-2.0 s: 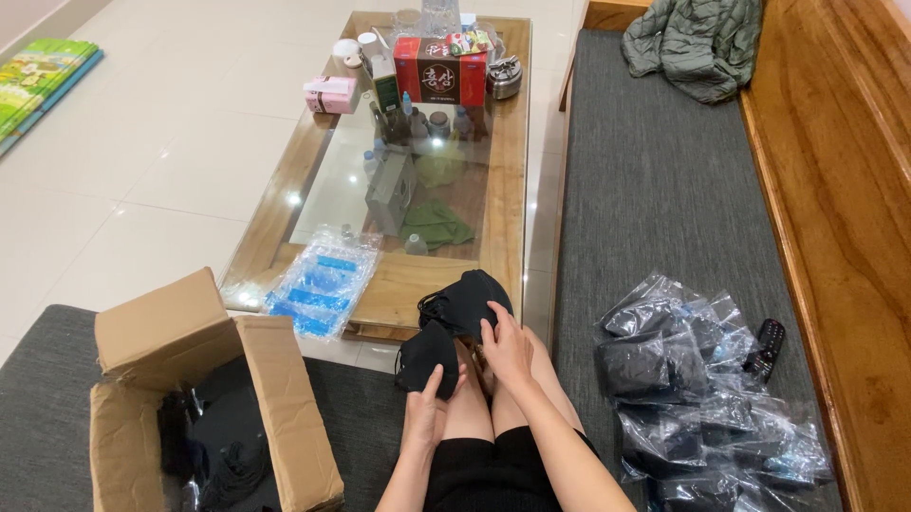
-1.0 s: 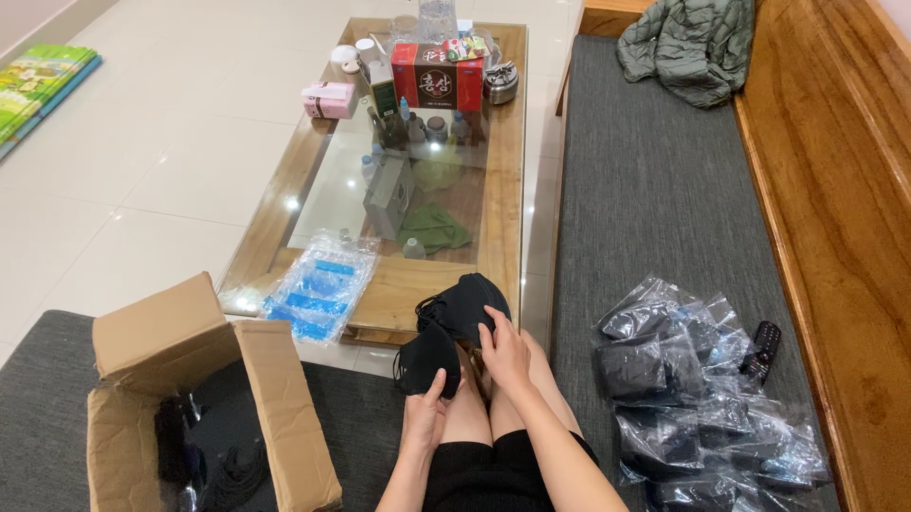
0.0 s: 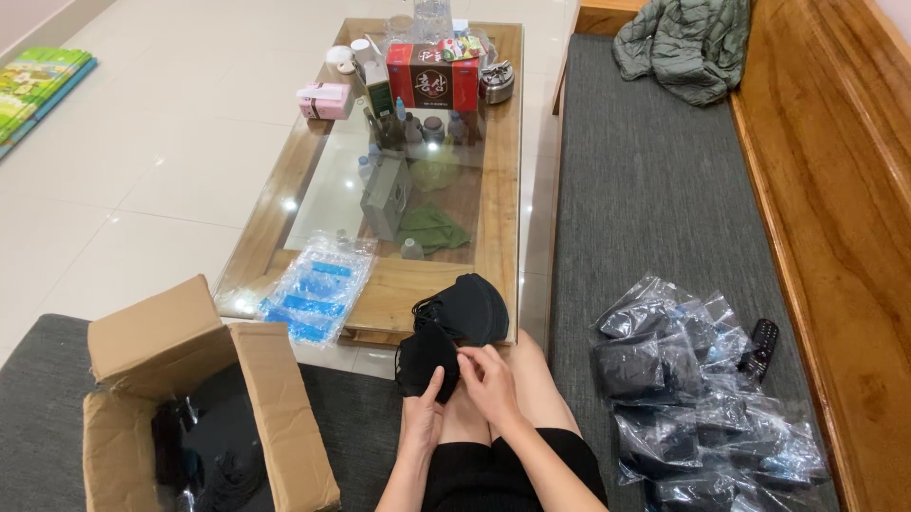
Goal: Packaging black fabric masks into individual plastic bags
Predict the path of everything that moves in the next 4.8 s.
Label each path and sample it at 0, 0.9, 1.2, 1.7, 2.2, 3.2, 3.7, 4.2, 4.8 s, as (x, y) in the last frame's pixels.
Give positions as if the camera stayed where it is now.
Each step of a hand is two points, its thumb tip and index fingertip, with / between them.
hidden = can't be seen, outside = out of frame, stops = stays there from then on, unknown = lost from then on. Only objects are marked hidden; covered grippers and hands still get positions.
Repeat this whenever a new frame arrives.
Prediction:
black fabric mask: (426, 363) (424, 354) (422, 326) (472, 304) stops
left hand: (440, 370)/(424, 349) (442, 371)/(433, 351) (435, 367)/(442, 360) (426, 370)/(437, 367) (427, 369)/(437, 365) (434, 370)/(441, 362) (436, 370)/(441, 362) (438, 371)/(438, 361) (441, 372)/(433, 353)
right hand: (461, 357)/(458, 351) (452, 365)/(448, 353) (452, 332)/(449, 322) (485, 315)/(489, 303) (481, 322)/(486, 299) (481, 323)/(486, 299) (481, 322)/(486, 299) (481, 323)/(486, 299) (461, 356)/(458, 345)

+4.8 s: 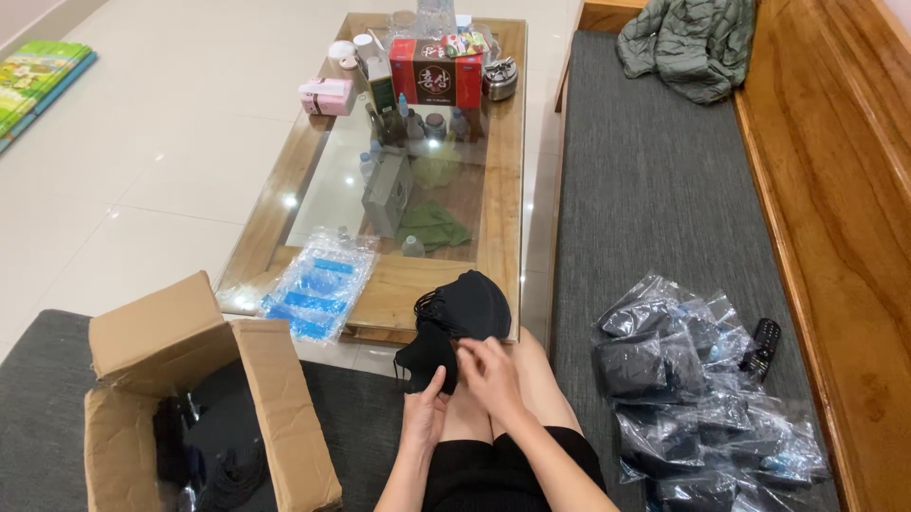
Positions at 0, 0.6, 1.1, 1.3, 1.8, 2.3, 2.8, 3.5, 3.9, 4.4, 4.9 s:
stack of black fabric masks: (468, 306) (468, 306) (464, 302) (459, 303) (461, 299) (468, 288) (471, 287) (472, 290) (463, 291) (456, 317) (469, 315)
black fabric mask: (427, 358) (430, 332) hidden hidden hidden hidden hidden hidden hidden hidden hidden
left hand: (442, 368)/(434, 349) (447, 366)/(433, 356) (443, 365)/(434, 352) (430, 359)/(425, 352) (466, 315)/(452, 269) (471, 308)/(469, 280) (474, 311)/(472, 278) (470, 318)/(476, 273) (467, 307)/(430, 285) (460, 315)/(453, 304) (415, 295)/(393, 280)
right hand: (462, 352)/(459, 342) (455, 338)/(451, 330) (484, 310)/(505, 292) (477, 313)/(510, 288) (466, 316)/(486, 297) (472, 311)/(480, 291) (480, 310)/(487, 295) (486, 313)/(488, 299) (475, 319)/(479, 299) (469, 334)/(483, 309) (481, 329)/(486, 313)

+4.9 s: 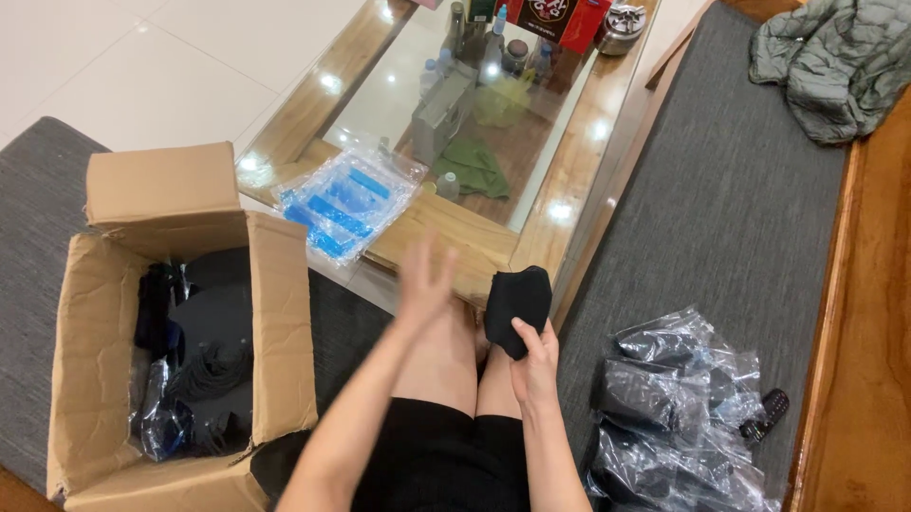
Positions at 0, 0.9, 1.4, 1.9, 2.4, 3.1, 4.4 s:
stack of black fabric masks: (517, 307) (529, 309) (552, 300) (526, 311) (529, 327) (524, 338) (521, 316)
clear plastic bag with blue print: (356, 199) (450, 222) (476, 249) (480, 257) (495, 277) (496, 288) (510, 292)
left hand: (457, 257)/(437, 230) (440, 265)/(451, 258) (511, 282)/(497, 262) (494, 288)/(496, 278) (504, 318)/(511, 313) (506, 337)/(525, 327) (503, 331)/(493, 318)
right hand: (513, 316)/(523, 300) (527, 317)/(541, 301) (551, 309)/(568, 300) (528, 319)/(533, 309) (531, 332)/(531, 317) (521, 321)/(526, 326) (535, 316)/(545, 305)

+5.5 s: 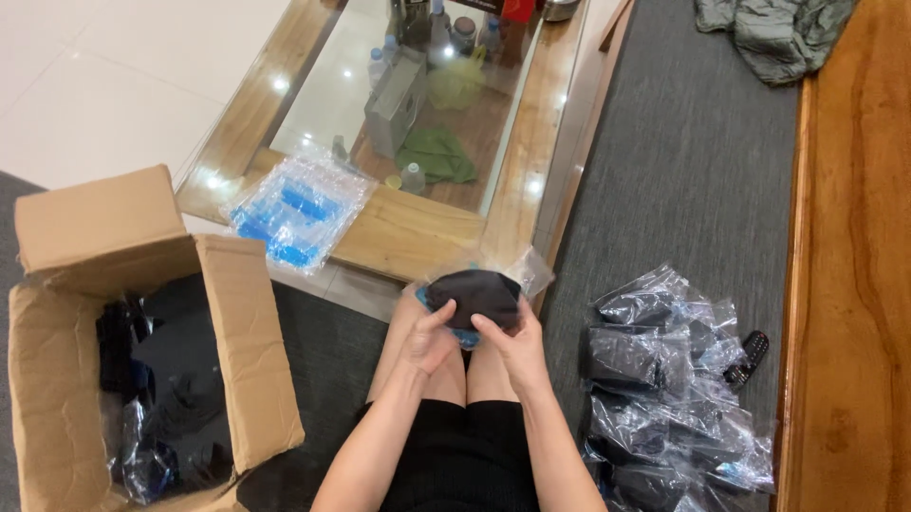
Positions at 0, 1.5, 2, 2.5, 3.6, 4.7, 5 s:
stack of black fabric masks: (474, 299) (610, 461) hidden hidden hidden hidden hidden
clear plastic bag with blue print: (483, 296) (610, 461) hidden hidden hidden hidden hidden
stack of black fabric masks: hidden hidden hidden hidden (196, 347) (184, 342) (102, 255)
left hand: (458, 299)/(462, 278) (474, 333)/(482, 320) (473, 329)/(482, 322) (453, 324)/(459, 307) (147, 382)/(154, 358) (168, 317)/(119, 327) (119, 267)/(80, 255)
right hand: (468, 319)/(496, 281) (618, 476)/(645, 469) unknown

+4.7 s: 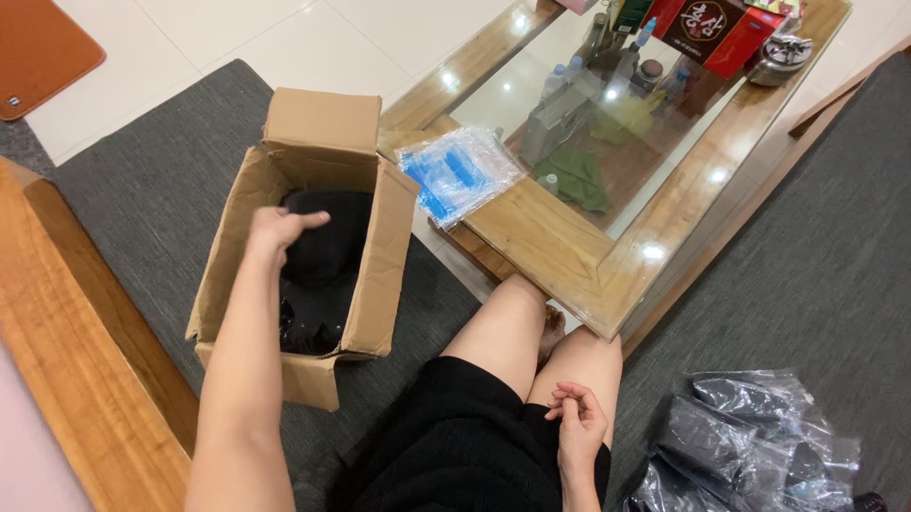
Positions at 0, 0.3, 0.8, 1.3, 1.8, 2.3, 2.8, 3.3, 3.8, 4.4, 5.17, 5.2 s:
stack of black fabric masks: (326, 242) (325, 144) (585, 290) (589, 282) (589, 270) (545, 294) (539, 302) (535, 300) stops
left hand: (327, 216)/(289, 210) (332, 156)/(313, 138) (577, 291)/(614, 276) (580, 293)/(605, 271) (555, 283)/(546, 236) (553, 311)/(547, 291) (555, 323)/(545, 311) (550, 317)/(543, 308) (545, 317)/(541, 312) stops
right hand: (566, 396)/(560, 385) (568, 390)/(559, 379) (593, 312)/(611, 272) (596, 295)/(601, 277) (598, 293)/(610, 285) (566, 307)/(587, 284) (560, 330)/(586, 304) (560, 326)/(580, 305) (563, 323)/(577, 306) (576, 315)/(572, 312) (565, 320)/(567, 315) (565, 319)/(568, 313)

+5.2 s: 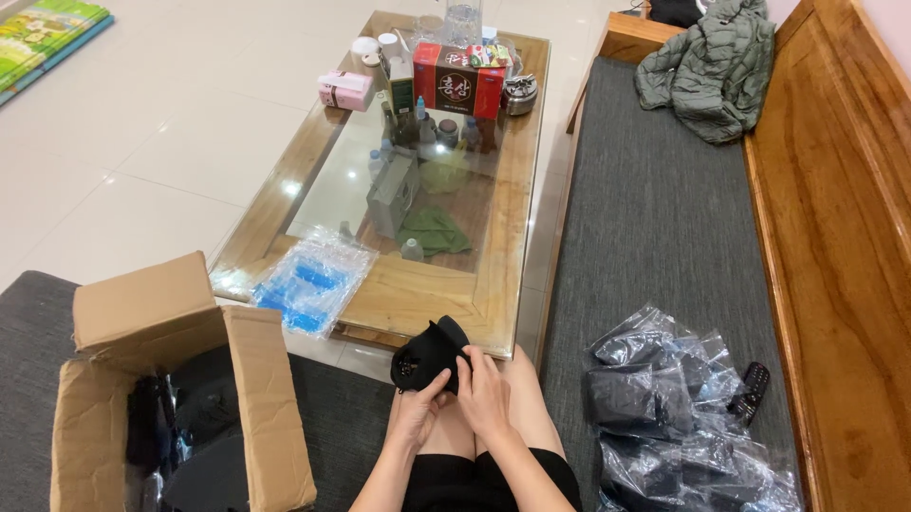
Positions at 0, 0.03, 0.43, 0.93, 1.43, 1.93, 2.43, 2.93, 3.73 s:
black fabric mask: (453, 336) (452, 335) (472, 314) (483, 322) (481, 320) stops
black fabric mask: hidden hidden hidden hidden hidden hidden hidden (440, 343) (484, 316)
left hand: (448, 373)/(439, 358) (448, 373)/(440, 359) (432, 374)/(427, 360) (431, 374)/(424, 361) (434, 373)/(427, 357) (433, 370)/(425, 355) (441, 375)/(433, 357) (437, 371)/(433, 359) (422, 367)/(414, 354)
right hand: (462, 360)/(462, 355) (461, 360)/(461, 353) (494, 327)/(495, 329) (501, 334)/(511, 324) (502, 330)/(505, 322) (497, 328)/(501, 318) (441, 340)/(444, 321) (442, 358)/(445, 348) (502, 339)/(508, 331)

